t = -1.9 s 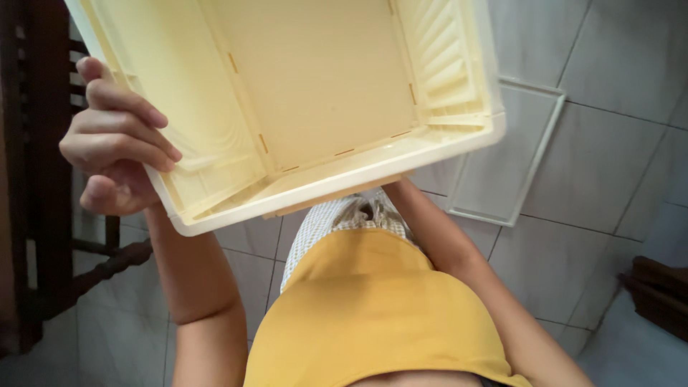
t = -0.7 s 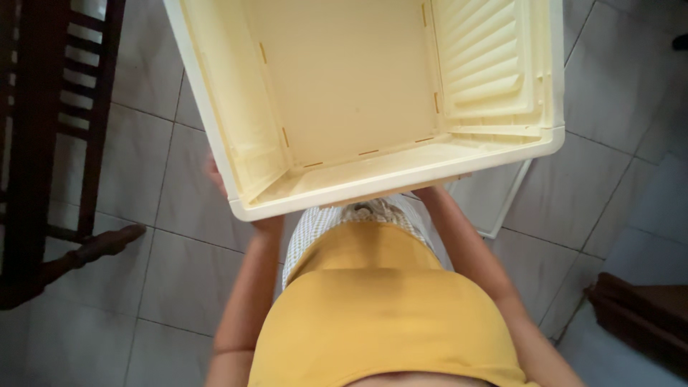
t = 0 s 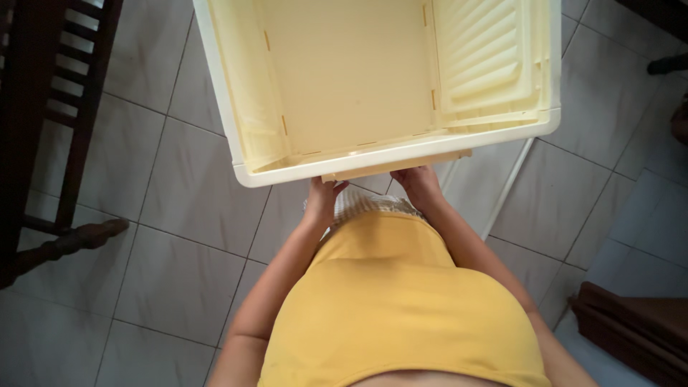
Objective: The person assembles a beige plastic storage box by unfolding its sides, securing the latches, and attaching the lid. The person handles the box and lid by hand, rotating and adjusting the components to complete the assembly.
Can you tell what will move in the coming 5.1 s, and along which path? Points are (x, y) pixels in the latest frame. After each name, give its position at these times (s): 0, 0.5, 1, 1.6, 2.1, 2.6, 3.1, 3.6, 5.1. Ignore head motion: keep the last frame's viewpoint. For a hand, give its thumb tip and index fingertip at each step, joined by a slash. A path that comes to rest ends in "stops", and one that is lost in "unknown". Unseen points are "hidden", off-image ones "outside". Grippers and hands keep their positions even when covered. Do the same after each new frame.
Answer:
beige plastic storage box: (371, 77) (367, 77) (370, 79) (367, 77) (366, 78) (378, 69) (403, 75) (438, 75) (477, 93)
beige wheeled cabinet base: hidden hidden hidden hidden hidden hidden hidden (311, 105) (349, 163)
left hand: (329, 171)/(327, 158) (327, 187)/(288, 170) (309, 169)/(313, 161) (310, 167)/(312, 160) (311, 170)/(315, 161) (323, 163)/(322, 153) (346, 195)/(310, 150) (356, 196)/(349, 160) (299, 53)/(276, 4)
right hand: (404, 156)/(400, 156) (407, 162)/(409, 150) (401, 168)/(402, 161) (411, 150)/(421, 135) (409, 156)/(418, 141) (420, 148)/(426, 137) (446, 150)/(457, 133) (480, 162)/(516, 146) (487, 216)/(519, 203)

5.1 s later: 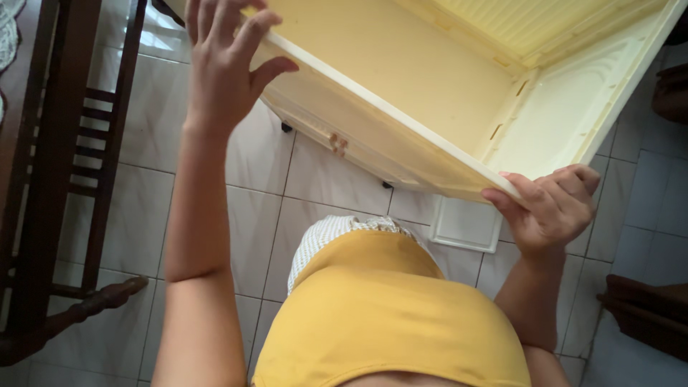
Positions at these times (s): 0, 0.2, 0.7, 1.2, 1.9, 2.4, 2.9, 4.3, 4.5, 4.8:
beige plastic storage box: (451, 81) (440, 79) (403, 69) (366, 78) (344, 81) (366, 68) (377, 74) (442, 30) (437, 27) (448, 27)
beige wheeled cabinet base: (344, 159) (339, 155) hidden hidden hidden hidden hidden (311, 130) stops
left hand: (288, 65)/(265, 24) (275, 53)/outside (339, 209)/(315, 133) (373, 207)/(361, 187) (362, 189)/(343, 188) (373, 190)/(350, 202) (370, 173)/(334, 182) (252, 45)/(269, 47) (259, 35)/(279, 38) (258, 17)/(272, 11)
right hand: (478, 194)/(506, 178) (454, 191)/(477, 174) (356, 209)/(345, 175) (454, 140)/(455, 125) (409, 148)/(407, 140) (485, 148)/(526, 117) (483, 164)/(537, 122) (475, 157)/(456, 148) (486, 157)/(465, 147) (499, 150)/(479, 141)

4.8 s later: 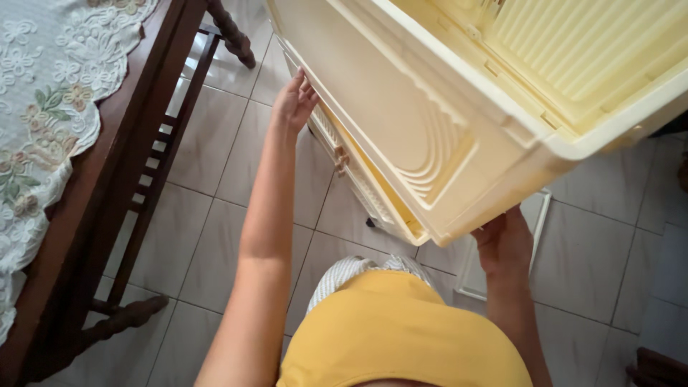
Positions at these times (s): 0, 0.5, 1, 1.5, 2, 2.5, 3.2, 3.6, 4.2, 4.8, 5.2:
beige plastic storage box: (468, 91) (493, 93) (505, 90) (494, 97) (479, 106) (391, 105) (370, 109) (375, 117) (353, 129) (361, 146) (368, 155)
left hand: (299, 69)/(311, 66) (322, 62)/(324, 53) (295, 35)/(302, 33) (317, 21)/(330, 23) (292, 50)/(301, 48) (227, 143)/(235, 132) (222, 170)/(233, 160) (229, 200)/(236, 182) (289, 227)/(305, 218) (225, 170)/(240, 158) (244, 204)/(248, 186)
right hand: (515, 199)/(495, 190) (547, 171)/(530, 151) (553, 160)/(530, 133) (546, 171)/(520, 147) (543, 171)/(521, 150) (530, 141)/(514, 123) (511, 176)/(510, 174) (394, 217)/(400, 201) (423, 177)/(404, 175) (396, 257)/(410, 217) (403, 323)/(456, 254)

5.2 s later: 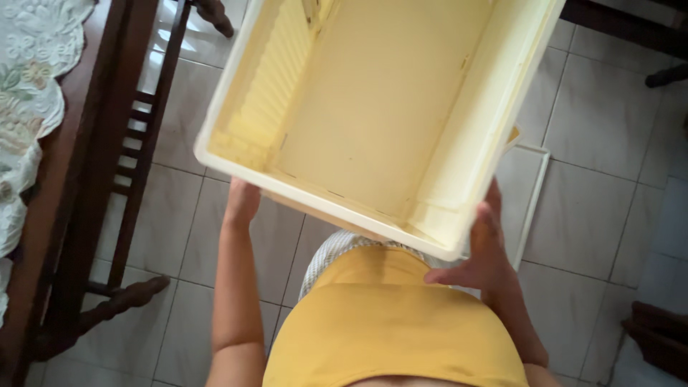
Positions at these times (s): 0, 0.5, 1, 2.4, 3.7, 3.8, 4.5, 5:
beige plastic storage box: (382, 108) (440, 113) (469, 124) (446, 138) (447, 133) (443, 129) (427, 114) (383, 104)
left hand: (257, 170)/(260, 152) (300, 164)/(314, 165) (298, 80)/(296, 69) (319, 129)/(300, 102) (330, 134)/(320, 113) (327, 129)/(323, 111) (255, 47)/(259, 34) (237, 90)/(237, 77)
right hand: (426, 281)/(483, 208) (523, 214)/(589, 142) (600, 157)/(632, 102) (458, 207)/(451, 195) (477, 174)/(469, 160) (491, 163)/(483, 149) (480, 180)/(475, 170) (481, 176)/(479, 169)

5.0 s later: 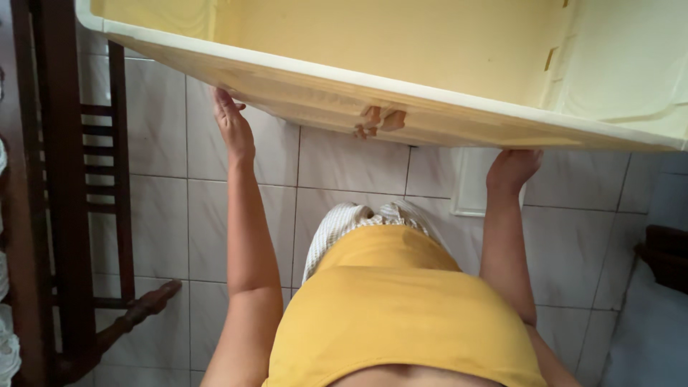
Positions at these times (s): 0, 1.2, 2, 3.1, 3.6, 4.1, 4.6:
beige plastic storage box: (398, 65) (375, 61) (314, 81) (293, 95) (294, 102) (293, 109) (322, 101)
left hand: (221, 92)/(217, 72) (282, 132)/(254, 119) (234, 170)/(184, 138) (427, 240)/(459, 146) (420, 253)/(459, 164) (456, 256)/(445, 161) (285, 178)/(243, 109)
right hand: (538, 129)/(532, 120) (513, 144)/(499, 140) (419, 169)/(413, 157) (429, 164)/(420, 150) (420, 163)/(420, 157) (456, 177)/(456, 147) (415, 241)/(416, 233)

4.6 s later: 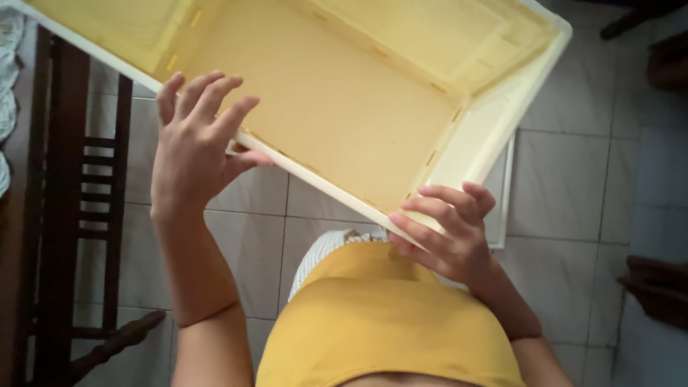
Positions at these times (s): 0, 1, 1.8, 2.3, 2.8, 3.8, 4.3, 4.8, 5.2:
beige plastic storage box: (323, 97) (348, 58) (395, 40) (392, 48) (363, 56) (402, 105) (435, 109) (437, 99) (425, 132)
beige wheeled cabinet base: hidden (333, 151) (355, 136) (354, 143) hidden hidden hidden hidden hidden
left hand: (282, 160)/(252, 100) (323, 105)/(282, 79) (202, 71)/(159, 34) (213, 102)/(180, 85) (331, 199)/(304, 196) (304, 175)/(276, 144) (350, 190)/(325, 161) (391, 175)/(366, 151) (389, 178)/(378, 151)
right hand: (392, 231)/(394, 218) (518, 123)/(531, 106) (449, 104)/(468, 60) (447, 80)/(445, 65) (545, 28)/(527, 42) (593, 9)/(588, 7) (461, 248)/(480, 207) (516, 205)/(584, 173) (460, 206)/(462, 197)

